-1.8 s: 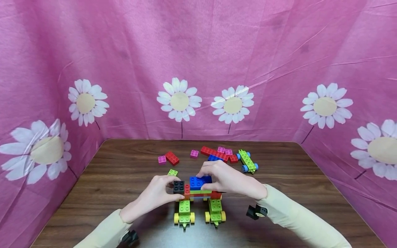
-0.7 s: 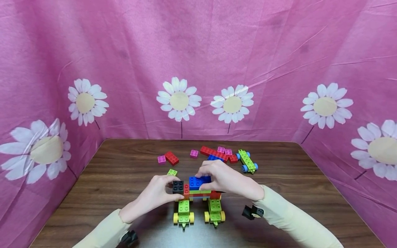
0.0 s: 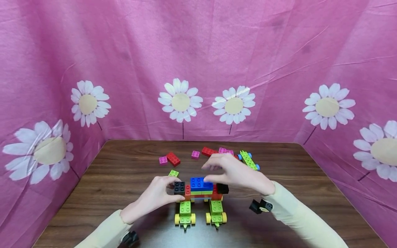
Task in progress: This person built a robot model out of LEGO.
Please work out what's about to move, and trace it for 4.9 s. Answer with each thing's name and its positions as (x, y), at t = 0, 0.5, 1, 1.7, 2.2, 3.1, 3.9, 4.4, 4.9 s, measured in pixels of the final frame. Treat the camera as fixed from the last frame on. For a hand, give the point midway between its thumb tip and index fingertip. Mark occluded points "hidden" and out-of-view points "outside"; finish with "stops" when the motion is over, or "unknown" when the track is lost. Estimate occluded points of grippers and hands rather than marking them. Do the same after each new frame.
blue 2x4 brick: (215, 160) (215, 160) (216, 162) (218, 165) (217, 165) (209, 165) (201, 180) stops
right hand: (207, 178) (220, 158) (221, 162) (223, 167) (222, 169) (215, 169) (206, 182) stops

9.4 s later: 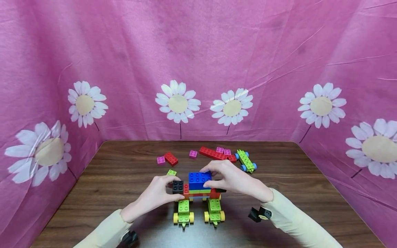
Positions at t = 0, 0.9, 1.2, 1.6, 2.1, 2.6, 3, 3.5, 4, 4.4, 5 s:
red 2x4 brick: (171, 158) (171, 158) (171, 158) (171, 158) (171, 158) (171, 158) (171, 158) (171, 159) (172, 158) (173, 159) (177, 152)
left hand: (187, 193) (187, 194) (187, 195) (187, 196) (187, 196) (183, 187) (173, 162) (174, 159) (175, 162) (177, 162) (183, 155)

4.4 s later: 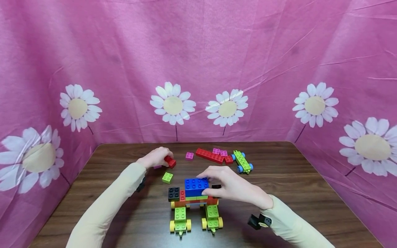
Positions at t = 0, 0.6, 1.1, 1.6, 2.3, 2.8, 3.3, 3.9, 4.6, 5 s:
red 2x4 brick: (169, 161) (174, 155) (177, 163) (180, 177) (182, 181) stops
left hand: (174, 164) (179, 157) (185, 167) (189, 181) (189, 186) stops

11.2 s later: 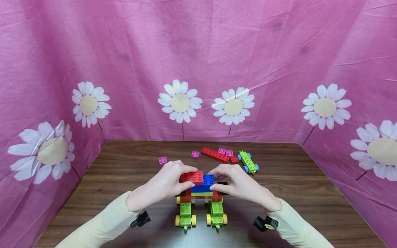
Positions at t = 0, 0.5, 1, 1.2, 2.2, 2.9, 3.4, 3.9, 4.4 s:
right hand: (213, 185) (213, 184) (213, 184) (213, 184) (216, 178) (216, 148) (213, 152) unknown

